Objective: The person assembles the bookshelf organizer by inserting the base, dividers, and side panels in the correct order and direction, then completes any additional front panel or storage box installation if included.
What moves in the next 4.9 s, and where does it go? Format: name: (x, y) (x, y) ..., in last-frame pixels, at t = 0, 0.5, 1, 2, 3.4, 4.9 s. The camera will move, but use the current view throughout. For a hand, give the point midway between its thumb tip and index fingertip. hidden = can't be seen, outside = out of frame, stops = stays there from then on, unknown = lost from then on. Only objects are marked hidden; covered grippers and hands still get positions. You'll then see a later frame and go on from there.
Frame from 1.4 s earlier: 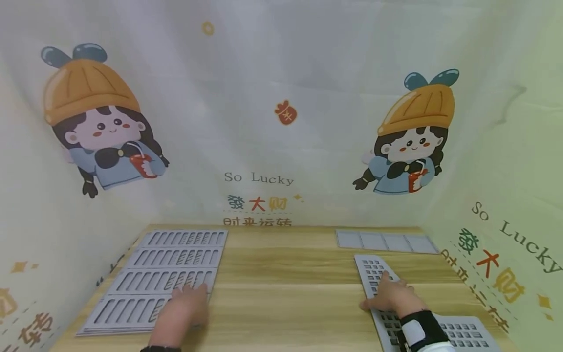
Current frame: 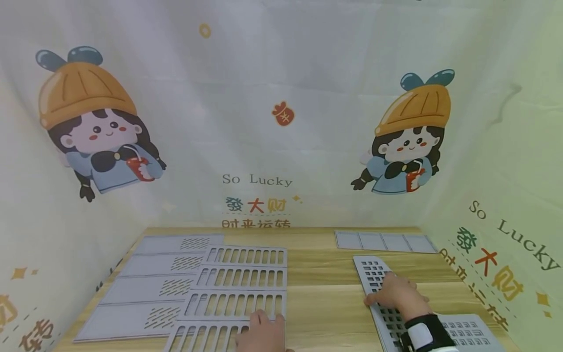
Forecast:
gray slotted base panel: (238, 290) (258, 290) (267, 294) stops
gray L-shaped lattice divider: (403, 311) (402, 305) (396, 290) (362, 249) (338, 229) (331, 226)
left hand: (281, 326) (296, 324) (304, 326) (285, 319) (287, 315) (274, 304)
right hand: (364, 281) (364, 273) (362, 251) (346, 221) (330, 206) (365, 222)

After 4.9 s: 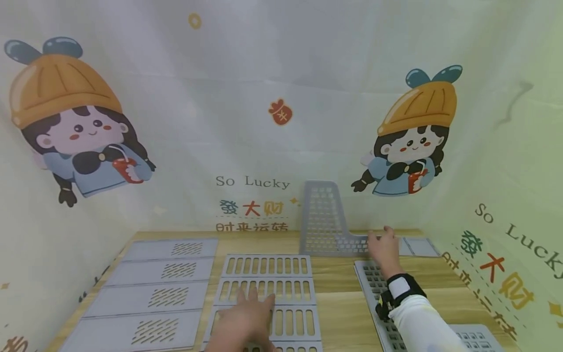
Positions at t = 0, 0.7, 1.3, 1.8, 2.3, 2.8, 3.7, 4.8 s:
gray L-shaped lattice divider: (331, 230) (303, 227) (269, 228) (251, 227) (258, 229) stops
gray L-shaped lattice divider: (385, 318) (385, 318) (385, 318) (385, 318) (385, 318) (385, 318) (400, 298) (359, 243)
right hand: (365, 225) (342, 231) (318, 237) (300, 242) (304, 241) (349, 254) (370, 257) (351, 219)

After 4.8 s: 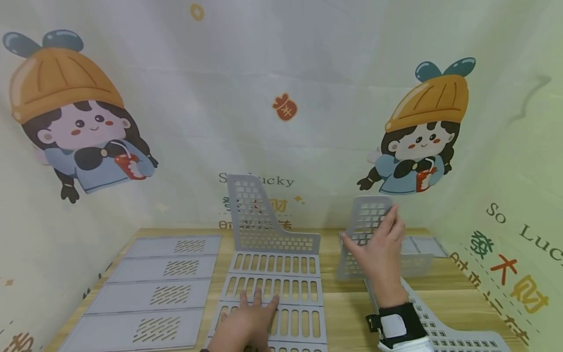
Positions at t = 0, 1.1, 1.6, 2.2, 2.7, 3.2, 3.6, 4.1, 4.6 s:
gray L-shaped lattice divider: (374, 249) (353, 249) (353, 248) (350, 247) (340, 247) (322, 246) (295, 245) (261, 245) (257, 246)
right hand: (356, 218) (333, 221) (333, 221) (363, 244) (373, 249) (360, 248) (339, 250) (317, 250) (310, 252)

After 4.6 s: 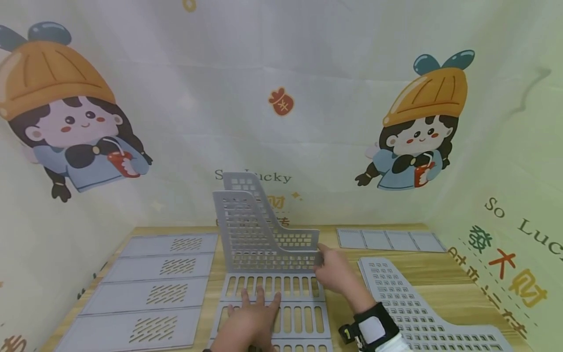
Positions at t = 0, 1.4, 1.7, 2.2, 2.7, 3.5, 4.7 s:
gray slotted base panel: (273, 302) (273, 291) stops
gray L-shaped lattice divider: (254, 243) (250, 231) stops
gray L-shaped lattice divider: (408, 314) (400, 308) (399, 307) (403, 294) (392, 270) (353, 255) (353, 256)
left hand: (274, 310) (275, 306) (255, 300) (238, 295) stops
right hand: (309, 249) (366, 272) (372, 280) (377, 255) (382, 220) (347, 215) (343, 224)

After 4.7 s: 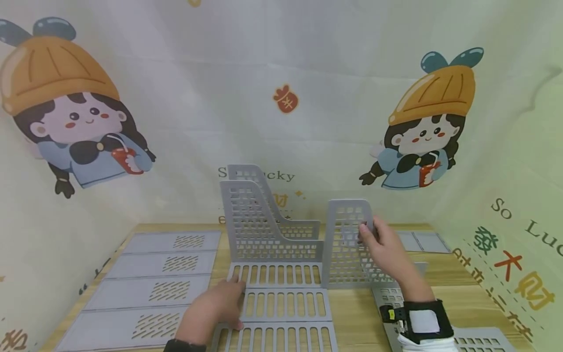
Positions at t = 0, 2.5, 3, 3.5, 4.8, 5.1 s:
gray L-shaped lattice divider: (358, 256) (297, 255) (294, 255) (298, 255) (269, 255) (267, 255)
left hand: (241, 296) (238, 297) (235, 297) (236, 294) (231, 284) (231, 282)
right hand: (347, 224) (329, 267) (338, 265) (348, 270) (322, 272) (319, 271)

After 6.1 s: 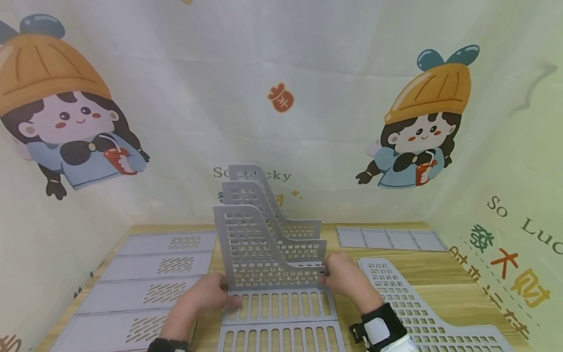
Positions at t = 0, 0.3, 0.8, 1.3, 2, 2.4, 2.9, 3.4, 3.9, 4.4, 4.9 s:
gray slotted base panel: (279, 293) (279, 293) (279, 293) (279, 293) (282, 289) (286, 284) (287, 284) (286, 284) (288, 286) (290, 321) (285, 321)
gray L-shaped lattice divider: (412, 315) (412, 315) (412, 315) (402, 309) (396, 276) (397, 280) (417, 281) (398, 289) (361, 294) (293, 297) (262, 291)
left hand: (237, 286) (236, 287) (233, 288) (229, 288) (233, 284) (234, 285) (242, 318) (239, 328) (239, 329) (237, 327) (239, 322)
right hand: (309, 269) (311, 268) (348, 261) (376, 286) (377, 227) (369, 234) (365, 249) (369, 283) (344, 289) (303, 288) (273, 285)

